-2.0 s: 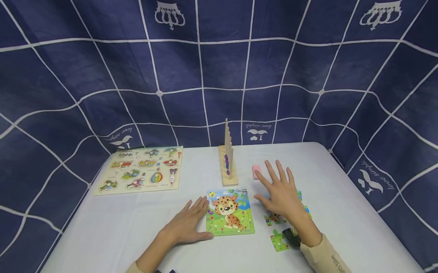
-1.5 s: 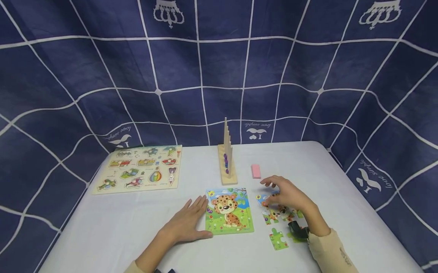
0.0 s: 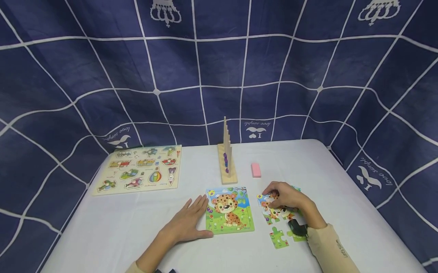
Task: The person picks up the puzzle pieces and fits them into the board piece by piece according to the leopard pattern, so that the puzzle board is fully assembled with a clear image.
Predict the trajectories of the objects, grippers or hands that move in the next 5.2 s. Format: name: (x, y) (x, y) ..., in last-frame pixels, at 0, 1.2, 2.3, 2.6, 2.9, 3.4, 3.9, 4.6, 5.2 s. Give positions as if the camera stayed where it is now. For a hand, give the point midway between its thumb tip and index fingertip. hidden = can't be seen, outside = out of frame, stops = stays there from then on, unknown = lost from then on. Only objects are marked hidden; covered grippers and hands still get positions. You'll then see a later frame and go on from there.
jigsaw piece with yellow bird and leopard ear: (265, 200) (264, 199) (243, 197) (229, 198) (219, 198) (214, 197) stops
right hand: (265, 203) (264, 203) (244, 199) (233, 201) (226, 202) (217, 201) (214, 201) stops

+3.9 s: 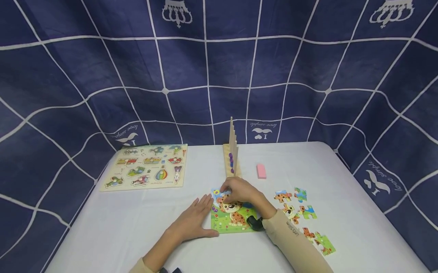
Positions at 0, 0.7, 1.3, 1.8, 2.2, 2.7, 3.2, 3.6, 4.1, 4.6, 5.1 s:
right hand: (220, 200) (220, 200) (219, 199) (224, 196) (234, 199) (250, 200) (267, 201) (277, 199) (285, 200) stops

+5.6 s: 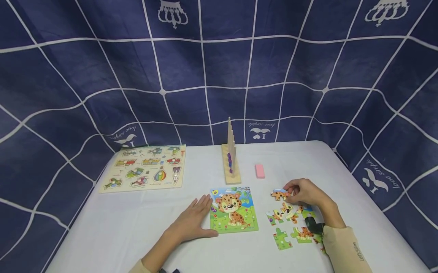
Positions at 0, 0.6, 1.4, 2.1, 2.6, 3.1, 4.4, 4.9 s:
jigsaw piece with spotted leopard forehead: (280, 195) (279, 195) (272, 194) (249, 193) (238, 195) (232, 195) stops
right hand: (285, 199) (284, 198) (277, 198) (254, 196) (241, 198) (234, 199) stops

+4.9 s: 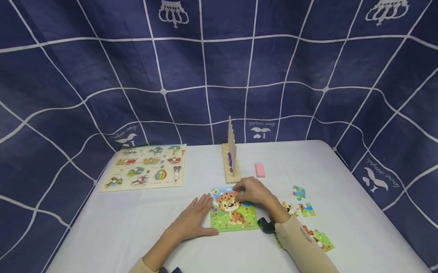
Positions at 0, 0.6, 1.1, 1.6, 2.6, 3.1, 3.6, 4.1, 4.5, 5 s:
right hand: (232, 198) (232, 198) (231, 197) (234, 197) (262, 198) (282, 195) (295, 194) (301, 196) stops

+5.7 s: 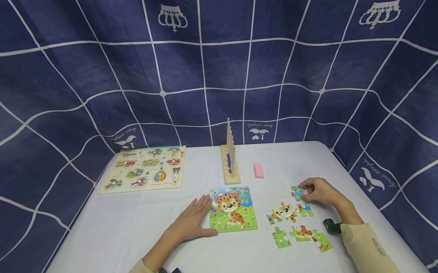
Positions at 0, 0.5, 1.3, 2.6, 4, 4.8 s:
jigsaw piece with blue sky and green leaves: (297, 193) (297, 192) (285, 190) (248, 194) (243, 195) (242, 194)
right hand: (301, 196) (300, 196) (287, 194) (250, 196) (241, 198) (239, 199)

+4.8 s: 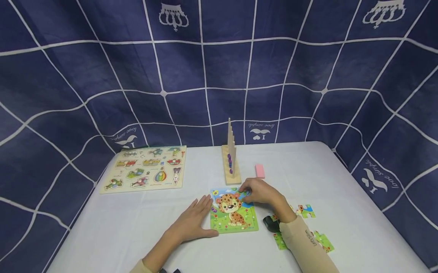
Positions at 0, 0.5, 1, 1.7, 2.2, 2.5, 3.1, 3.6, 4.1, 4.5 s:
right hand: (240, 200) (240, 200) (241, 199) (243, 196) (247, 199) (255, 203) (268, 214) (276, 222) stops

